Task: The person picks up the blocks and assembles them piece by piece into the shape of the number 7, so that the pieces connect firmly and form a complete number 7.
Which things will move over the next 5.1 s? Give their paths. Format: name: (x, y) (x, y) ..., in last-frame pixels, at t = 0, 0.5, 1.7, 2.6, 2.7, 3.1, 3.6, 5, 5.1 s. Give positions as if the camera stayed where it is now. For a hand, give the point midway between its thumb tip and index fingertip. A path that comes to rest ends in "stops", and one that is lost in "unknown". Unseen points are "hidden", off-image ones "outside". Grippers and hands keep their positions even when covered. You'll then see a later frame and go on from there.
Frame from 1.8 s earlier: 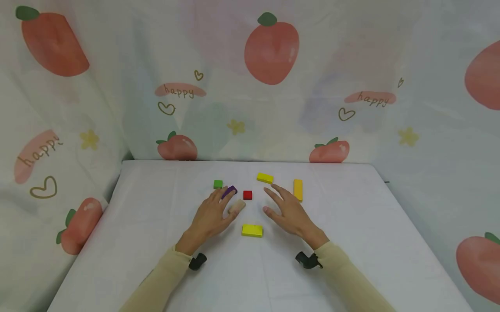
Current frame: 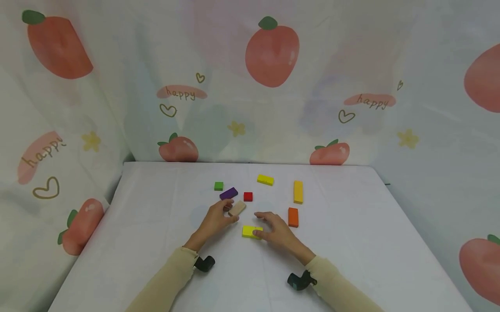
natural wood block: (237, 209) (237, 209) (238, 210) (240, 213) (240, 213) (244, 216) (249, 219) (252, 221) (253, 221)
yellow block: (252, 232) (252, 232) (256, 228) (262, 214) (263, 212) (266, 210) stops
left hand: (245, 209) (246, 209) (246, 211) (248, 214) (248, 214) (252, 218) (256, 222) (261, 224) (260, 223)
right hand: (262, 222) (260, 229) (265, 229) (271, 214) (273, 213) (275, 209) (275, 205) stops

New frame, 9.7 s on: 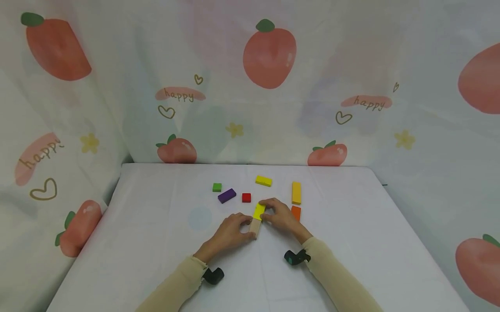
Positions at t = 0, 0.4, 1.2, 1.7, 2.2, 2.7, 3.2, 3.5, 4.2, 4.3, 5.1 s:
right hand: (268, 209) (269, 210) (277, 203) (293, 203) (306, 205) (308, 208) stops

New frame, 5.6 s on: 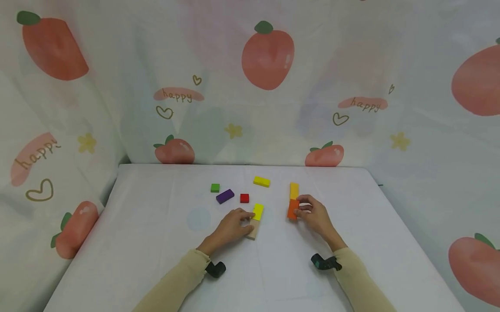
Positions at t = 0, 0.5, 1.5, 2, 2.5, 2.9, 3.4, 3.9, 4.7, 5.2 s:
orange block: (293, 210) (289, 202) (276, 196) (268, 194) (265, 194) (263, 193) (263, 193) stops
right hand: (305, 205) (301, 198) (287, 192) (280, 191) (276, 190) (275, 190) (274, 190) (274, 191) stops

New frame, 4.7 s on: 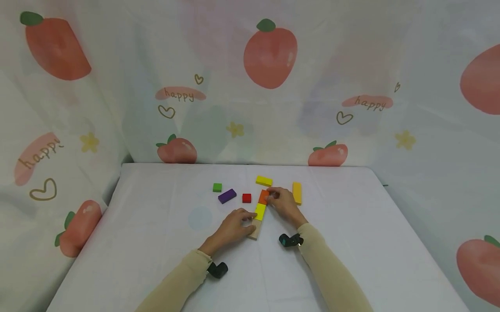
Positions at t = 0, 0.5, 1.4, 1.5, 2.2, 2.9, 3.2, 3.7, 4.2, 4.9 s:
right hand: (275, 194) (275, 194) (277, 200) (276, 200) (277, 201) (276, 201) (279, 200) (294, 191) (305, 186) (309, 186)

